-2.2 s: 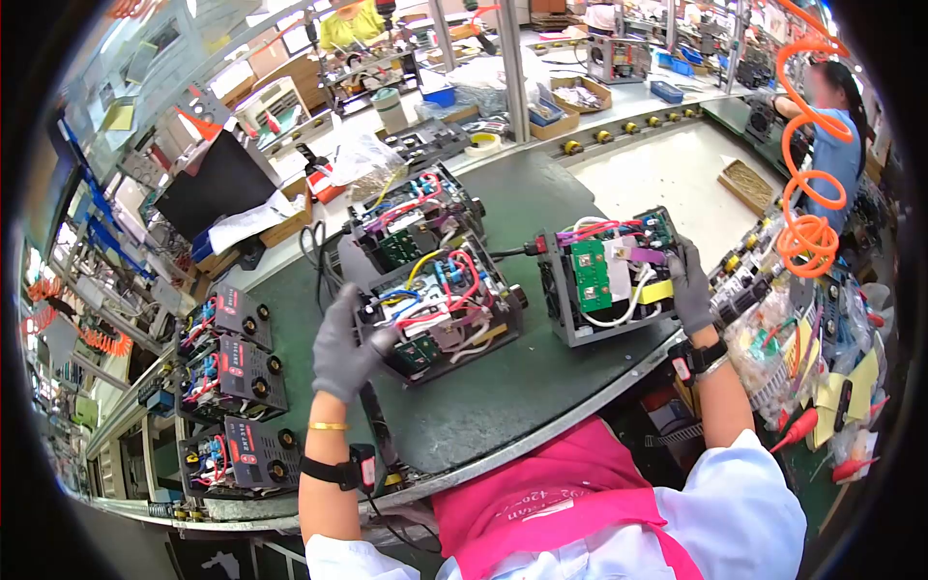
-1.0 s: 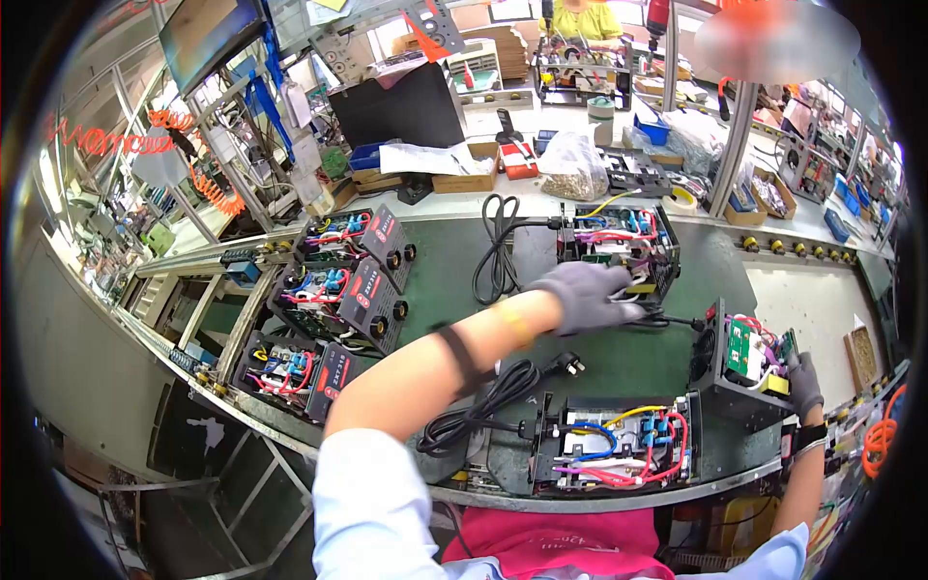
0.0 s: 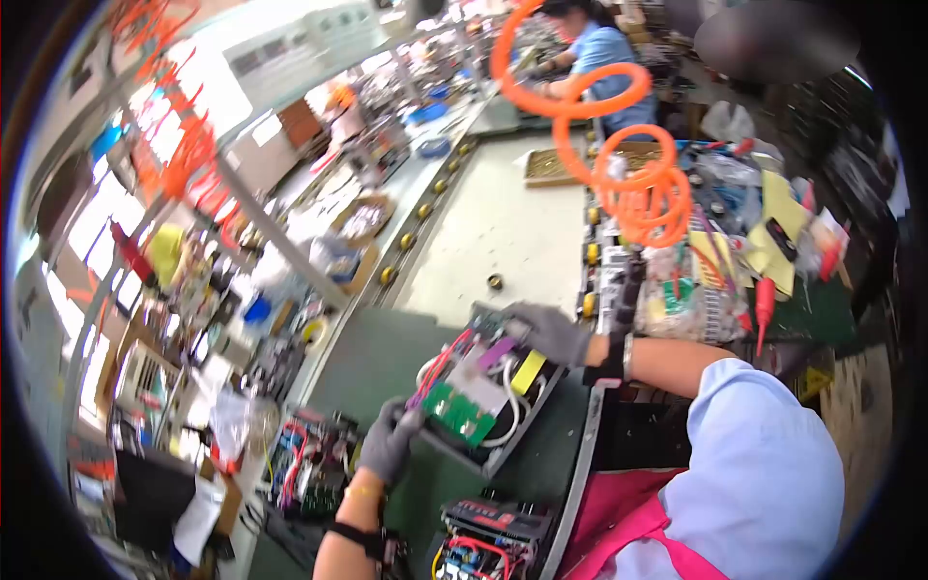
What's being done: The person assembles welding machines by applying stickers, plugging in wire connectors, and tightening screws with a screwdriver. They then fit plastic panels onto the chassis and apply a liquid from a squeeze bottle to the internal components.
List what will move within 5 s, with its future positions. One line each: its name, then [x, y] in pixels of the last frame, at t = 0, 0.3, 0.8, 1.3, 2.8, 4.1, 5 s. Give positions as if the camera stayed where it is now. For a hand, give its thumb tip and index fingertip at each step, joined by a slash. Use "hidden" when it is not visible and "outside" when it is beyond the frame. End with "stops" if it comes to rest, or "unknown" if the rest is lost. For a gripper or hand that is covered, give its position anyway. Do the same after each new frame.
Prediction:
open welding machine chassis with wires: [478, 391] [415, 413] [386, 454] [377, 461] [385, 457] [388, 451] [385, 459]
left hand: [415, 414]/[406, 407] [419, 489]/[351, 446] [394, 512]/[340, 481] [396, 504]/[363, 464] [369, 477]/[363, 466] [385, 487]/[375, 454] [369, 479]/[354, 464]
right hand: [507, 328]/[504, 320] [461, 364]/[449, 341] [430, 443]/[415, 383] [395, 448]/[382, 397] [402, 453]/[383, 432] [404, 445]/[396, 430] [414, 451]/[390, 437]

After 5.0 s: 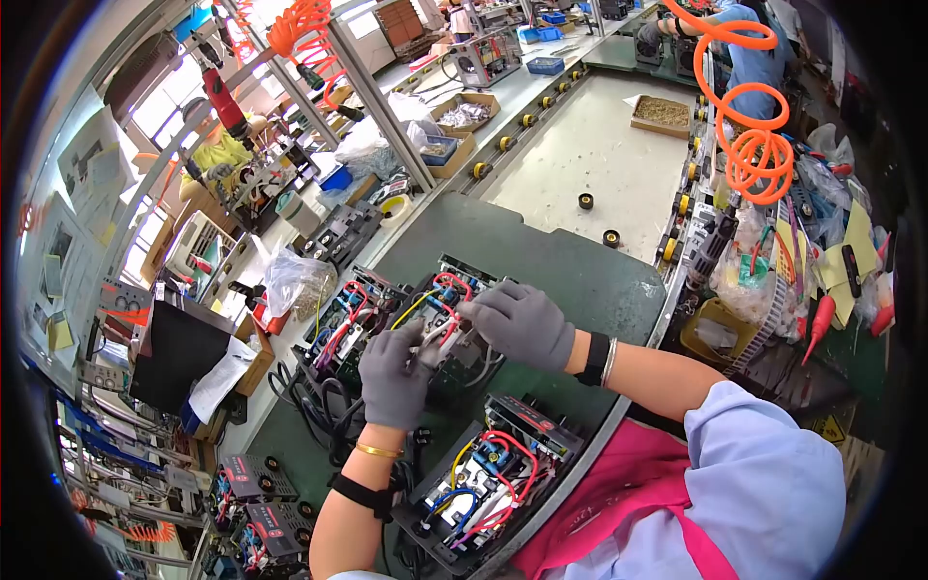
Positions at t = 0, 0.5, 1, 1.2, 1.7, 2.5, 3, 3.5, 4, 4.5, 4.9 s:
open welding machine chassis with wires: [450, 326] [445, 326] [439, 333] [437, 340] [445, 339] [449, 330] [448, 329] [449, 324] stops
left hand: [427, 344]/[417, 324] [438, 379]/[423, 332] [432, 375]/[429, 340] [436, 377]/[429, 338] [434, 371]/[441, 334] [442, 345]/[436, 339] [444, 343]/[440, 342] [446, 329]/[445, 330] [447, 331]/[447, 329] [443, 336]/[440, 328] [445, 333]/[440, 324]
right hand: [481, 325]/[464, 303] [450, 339]/[436, 335] [456, 332]/[440, 319] [465, 312]/[439, 289] [466, 315]/[432, 292] [474, 301]/[438, 270] [483, 297]/[438, 270] [490, 292]/[444, 266] stops

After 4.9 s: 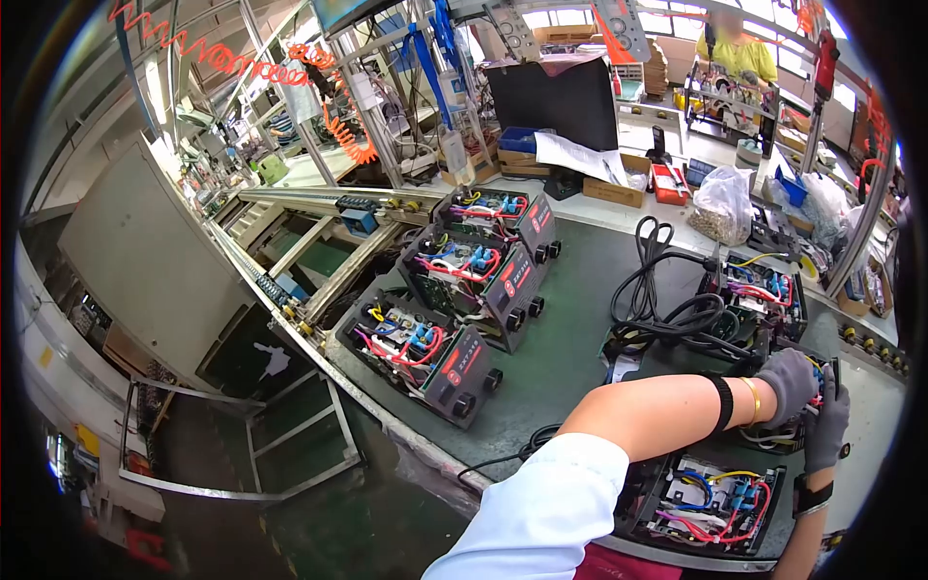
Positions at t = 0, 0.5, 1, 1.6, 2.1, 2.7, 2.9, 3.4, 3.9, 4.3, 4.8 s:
open welding machine chassis with wires: [710, 503] [710, 503] [710, 503] [710, 503] [710, 503] [710, 503] [718, 513] [739, 514] stops
open welding machine chassis with wires: [790, 399] [790, 401] [792, 399] [790, 398] [785, 396] [812, 407] stops
left hand: [790, 396]/[792, 387] [794, 398]/[796, 390] [794, 396]/[795, 390] [801, 406]/[803, 389] [750, 435]/[761, 412] [680, 552]/[699, 472] [684, 551]/[704, 476] [697, 559]/[732, 482] [705, 548]/[730, 483] [688, 554]/[732, 487] [814, 372]/[819, 352]
right hand: [816, 411]/[832, 364] [815, 408]/[833, 366] [817, 409]/[835, 365] [810, 402]/[832, 369] [821, 428]/[836, 402] [817, 465]/[837, 433] [804, 537]/[816, 519] unknown

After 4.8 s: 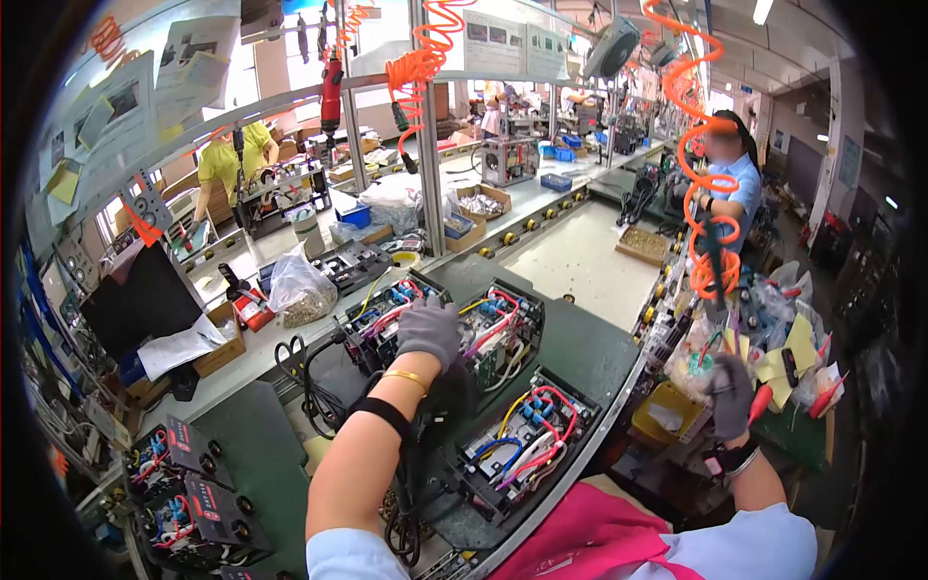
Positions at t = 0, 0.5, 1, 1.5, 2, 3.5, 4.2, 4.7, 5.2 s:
green-handled screwdriver: [716, 283] [553, 240] [539, 271] [529, 273] [529, 269] [532, 270] [536, 287] [615, 369] [610, 379]
left hand: [454, 328]/[445, 314] [436, 311]/[421, 308] [435, 312]/[421, 309] stops
right hand: [721, 370]/[718, 359] [608, 317]/[590, 289] [599, 326]/[579, 304] [591, 321]/[567, 295] [594, 315]/[567, 294] [590, 328]/[569, 308] [605, 335]/[582, 308] [674, 442]/[655, 419] [673, 442]/[656, 418]

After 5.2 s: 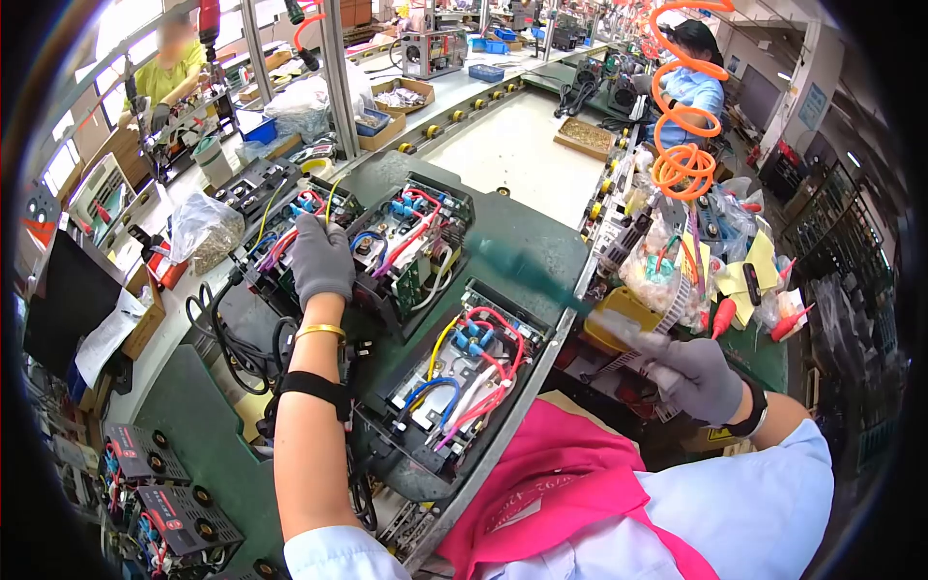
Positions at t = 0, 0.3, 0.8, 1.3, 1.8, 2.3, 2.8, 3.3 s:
green-handled screwdriver: [566, 297] [537, 276] [414, 199] [333, 153] [336, 142] [344, 150] [358, 140] [352, 182]
left hand: [330, 224]/[318, 225] [321, 225]/[306, 228] [247, 256]/[247, 233] [246, 257]/[242, 237] [213, 246]/[212, 243] [207, 219]/[209, 207] [265, 231]/[295, 202] [257, 229]/[254, 183]
right hand: [650, 379]/[628, 349] [644, 345]/[613, 313] [413, 180]/[387, 154] [409, 199]/[386, 184] [410, 185]/[384, 173] [409, 176]/[395, 180] [420, 175]/[402, 162] [415, 184]/[400, 185]

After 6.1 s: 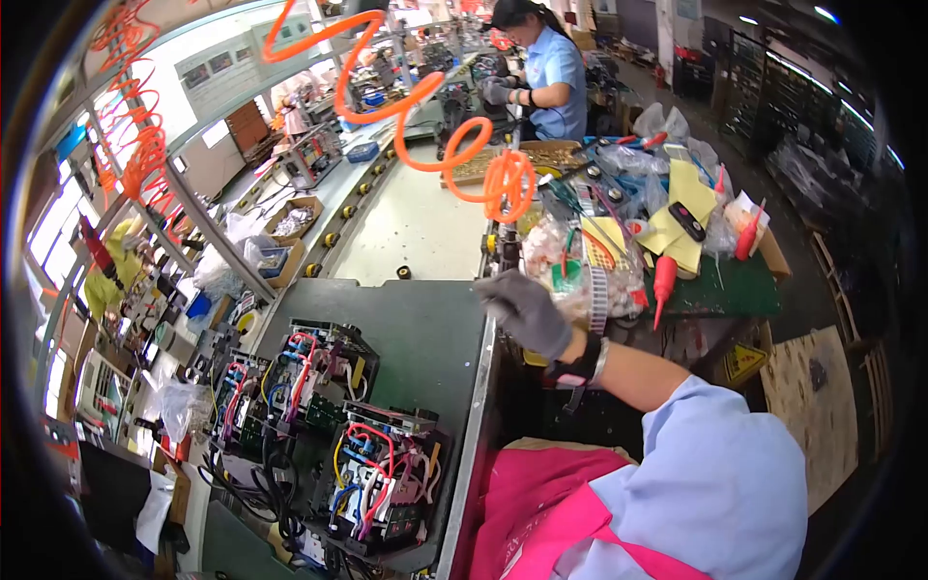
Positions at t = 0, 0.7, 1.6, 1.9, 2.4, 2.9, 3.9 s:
open welding machine chassis with wires: [381, 476] [381, 476] [381, 476] [381, 476] [381, 476] [378, 477] [428, 486]
green conveyor pallet: [232, 554] outside hidden hidden hidden hidden hidden
right hand: [489, 305]/[480, 288] [334, 423]/[312, 424] [336, 451]/[319, 443] [342, 448]/[323, 437] [351, 433]/[329, 430] [353, 420]/[322, 407] [473, 440]/[460, 424]

